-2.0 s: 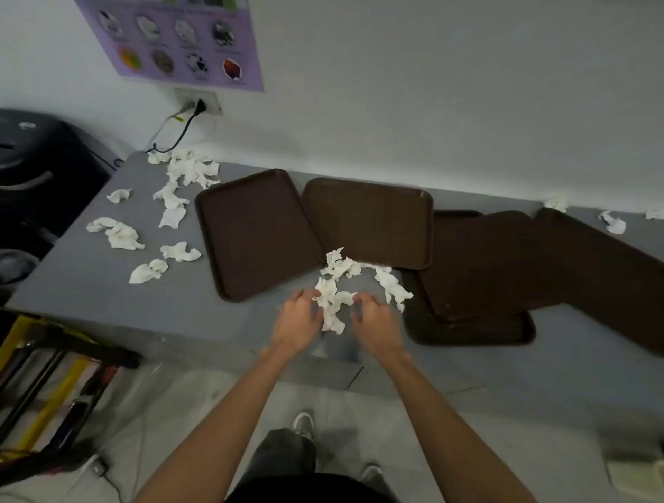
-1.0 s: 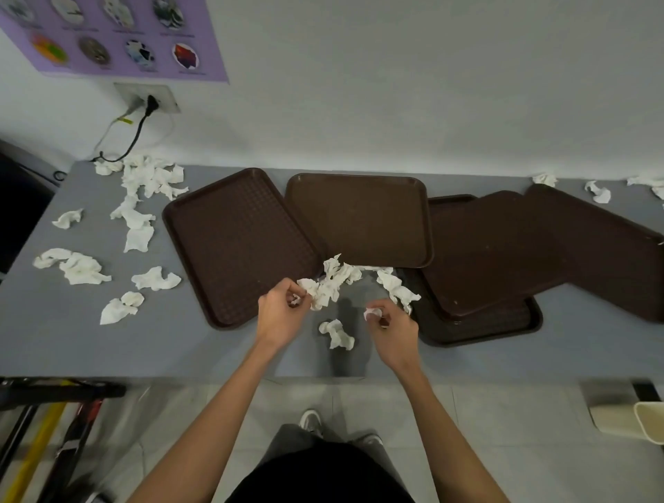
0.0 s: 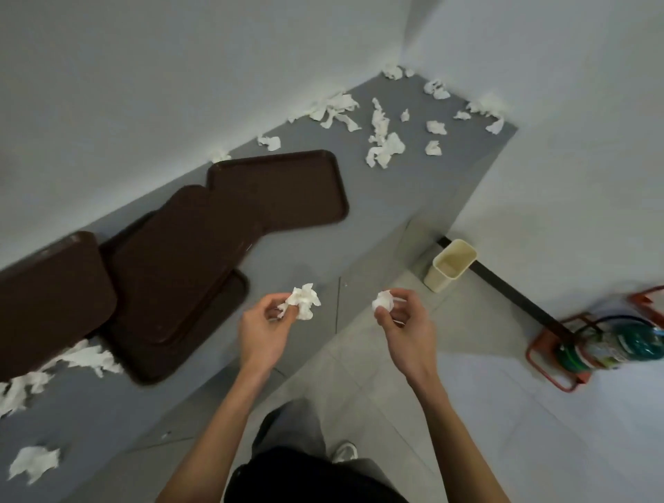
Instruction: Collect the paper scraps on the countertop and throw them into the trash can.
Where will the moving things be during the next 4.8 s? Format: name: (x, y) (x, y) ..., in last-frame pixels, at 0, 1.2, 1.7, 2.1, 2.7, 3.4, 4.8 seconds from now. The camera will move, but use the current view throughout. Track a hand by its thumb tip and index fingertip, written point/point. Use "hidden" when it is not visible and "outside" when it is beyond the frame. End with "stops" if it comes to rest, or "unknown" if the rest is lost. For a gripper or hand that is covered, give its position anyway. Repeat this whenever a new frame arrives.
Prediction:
crumpled white paper scrap: (302, 301) (499, 213) (470, 249) (456, 269) hidden hidden hidden
small white paper scrap: (383, 302) (526, 226) (478, 246) hidden hidden hidden hidden
small crumpled white paper scrap: (433, 148) (433, 148) (433, 148) (433, 148) (433, 148) (433, 148) (450, 179)
left hand: (296, 308)/(296, 298) (490, 217)/(491, 214) (463, 249)/(464, 249) (451, 268)/(450, 267) (479, 229)/(476, 223) (492, 196)/(491, 187) (402, 167)/(401, 169)
right hand: (380, 308)/(386, 295) (522, 227)/(523, 225) (476, 247)/(473, 243) (457, 260)/(454, 253) (494, 227)/(491, 220) (546, 167)/(539, 162) (465, 179)/(458, 176)

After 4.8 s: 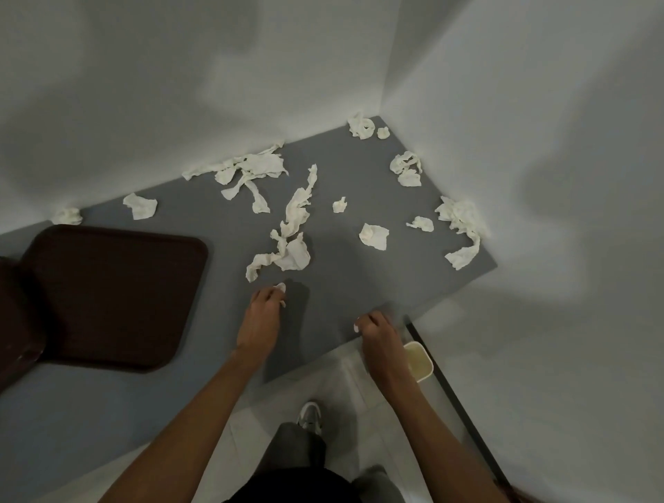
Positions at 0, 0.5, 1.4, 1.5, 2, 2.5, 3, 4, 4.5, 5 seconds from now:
small white paper scrap: (280, 289) (351, 346) (411, 378) (406, 375) hidden hidden hidden hidden hidden hidden
small crumpled white paper scrap: (357, 328) (443, 384) (425, 377) (414, 372) hidden hidden hidden hidden hidden hidden
squarish white paper scrap: (373, 236) (373, 236) (373, 236) (373, 236) (373, 236) (373, 236) (373, 236) (373, 236) (377, 236) (382, 263)
small white paper scrap: (421, 224) (421, 224) (421, 224) (421, 224) (421, 224) (421, 224) (421, 224) (421, 224) (416, 222) (407, 266)
left hand: (279, 303)/(281, 302) (348, 356)/(351, 344) (407, 381)/(412, 379) (403, 377)/(408, 377) (403, 380)/(398, 372) (411, 377)/(405, 364) (451, 397)/(441, 371) (391, 259)/(387, 240) (379, 248)/(380, 240) (382, 268)/(379, 256)
right hand: (370, 342)/(362, 334) (451, 389)/(447, 386) (427, 377)/(425, 375) (418, 371)/(416, 371) (410, 364)/(409, 361) (433, 368)/(434, 358) (502, 392)/(500, 374) (451, 268)/(447, 257) (426, 231)/(420, 216) (421, 263)/(413, 264)

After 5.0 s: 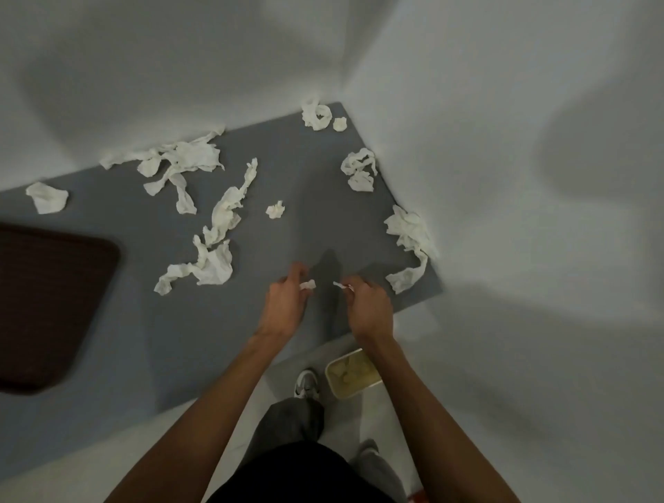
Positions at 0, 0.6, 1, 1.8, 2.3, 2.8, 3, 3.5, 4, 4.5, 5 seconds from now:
squarish white paper scrap: (308, 284) (365, 414) (361, 400) hidden hidden hidden hidden hidden hidden hidden hidden
small white paper scrap: (341, 285) (414, 408) (392, 394) hidden hidden hidden hidden hidden hidden hidden hidden
curved white paper strip: (407, 277) (407, 277) (407, 277) (407, 277) (407, 277) (407, 277) (407, 277) (407, 277) (363, 293) (334, 273) (313, 269)
crumpled white paper scrap: (409, 228) (409, 228) (409, 228) (409, 228) (409, 228) (409, 228) (409, 228) (409, 228) (409, 228) (409, 228) (398, 218)
left hand: (307, 291)/(303, 277) (363, 420)/(365, 417) (355, 396)/(357, 395) (347, 381)/(348, 371) (352, 390)/(351, 375) (350, 436)/(345, 413) (339, 440)/(336, 422) (327, 355)/(335, 347) (331, 302)/(336, 287) (328, 264)/(346, 261) (309, 270)/(317, 270)
right hand: (351, 287)/(345, 286) (423, 419)/(417, 410) (397, 398)/(390, 393) (360, 369)/(360, 368) (377, 382)/(378, 374) (400, 421)/(396, 402) (405, 423)/(401, 400) (414, 299)/(420, 280) (373, 302)/(369, 300) (342, 269)/(338, 262) (401, 240)/(395, 215)

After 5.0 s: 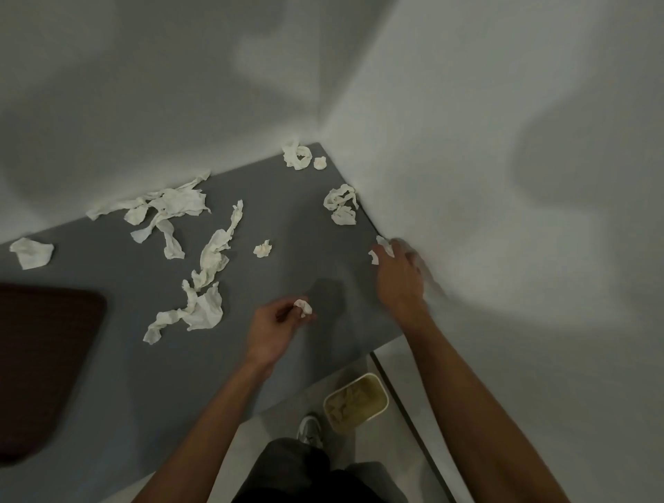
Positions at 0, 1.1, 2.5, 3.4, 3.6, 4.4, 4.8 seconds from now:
curved white paper strip: (303, 307) (381, 458) hidden hidden hidden hidden hidden
crumpled white paper scrap: (382, 249) (412, 442) hidden hidden hidden hidden hidden
left hand: (299, 309)/(307, 308) (384, 462)/(378, 451) (349, 418)/(348, 408) (353, 488)/(352, 461) outside/(328, 486) (177, 385)/(177, 367) (166, 341)/(183, 304)
right hand: (386, 272)/(379, 248) (414, 450)/(413, 438) (362, 402)/(363, 392) (416, 479)/(412, 449) (411, 500)/(405, 465) (238, 370)/(235, 347) (207, 334)/(195, 313)

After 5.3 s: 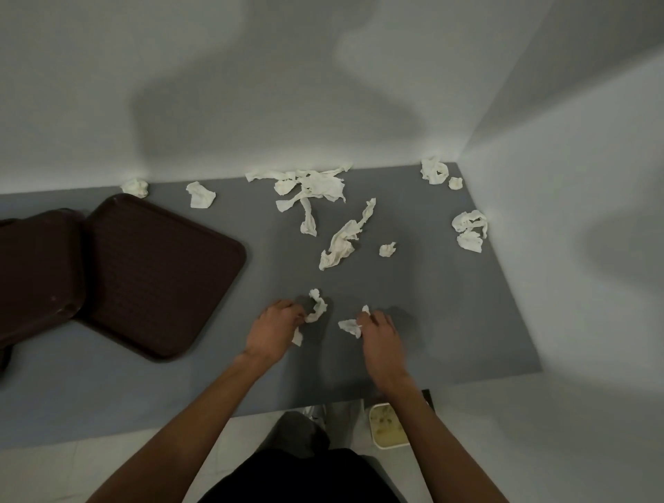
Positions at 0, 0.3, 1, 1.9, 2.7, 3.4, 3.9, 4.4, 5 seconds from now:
twisted white paper strip: (313, 309) (340, 329) (447, 473) (402, 438) hidden hidden hidden hidden hidden
wide white paper scrap: (354, 325) (383, 330) (491, 496) (419, 437) hidden hidden hidden hidden hidden
narrow white paper scrap: (328, 259) (328, 259) (328, 259) (328, 259) (328, 259) (328, 259) (328, 259) (328, 259) (338, 278)
left hand: (300, 319)/(305, 318) (338, 331)/(328, 331) (452, 475)/(459, 467) (404, 432)/(403, 428) (392, 435)/(391, 419) (430, 470)/(429, 446) (386, 471)/(389, 446) (335, 319)/(341, 301) (327, 293)/(333, 290)
right hand: (363, 327)/(361, 316) (385, 345)/(389, 349) outside/(493, 502) (421, 439)/(421, 435) (411, 428)/(411, 418) (481, 487)/(481, 460) (488, 477)/(485, 445) (414, 345)/(411, 326) (375, 299)/(370, 281)

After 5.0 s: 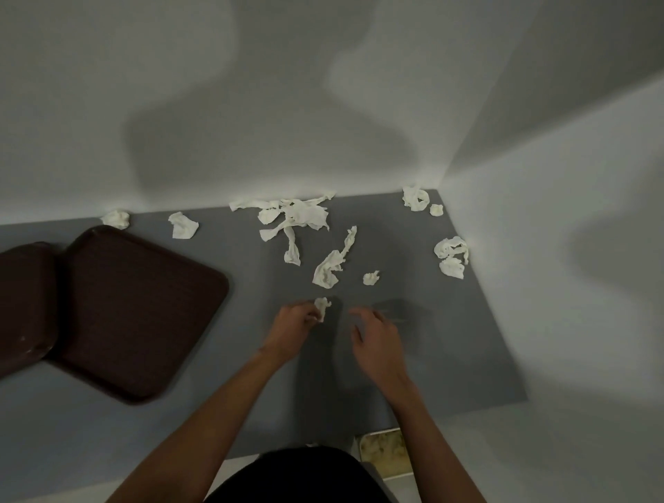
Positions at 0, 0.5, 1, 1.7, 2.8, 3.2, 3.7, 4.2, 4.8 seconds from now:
narrow white paper scrap: (322, 308) (315, 315) (316, 312) (382, 418) (390, 478) hidden hidden hidden hidden
tiny white paper wad: (371, 278) (371, 278) (366, 277) (423, 420) (410, 473) hidden hidden hidden hidden
left hand: (310, 325)/(316, 321) (314, 318)/(309, 313) (317, 312)/(317, 309) (395, 425)/(393, 413) (391, 478)/(394, 479) (383, 459)/(380, 447) (393, 464)/(393, 446) outside/(418, 481) (378, 489)/(370, 459)
right hand: (358, 331)/(353, 312) (319, 313)/(314, 313) (371, 284)/(364, 267) (429, 431)/(426, 421) (414, 480)/(411, 476) (395, 452)/(396, 447) (413, 459)/(416, 445) outside/(466, 478) (462, 489)/(462, 456)

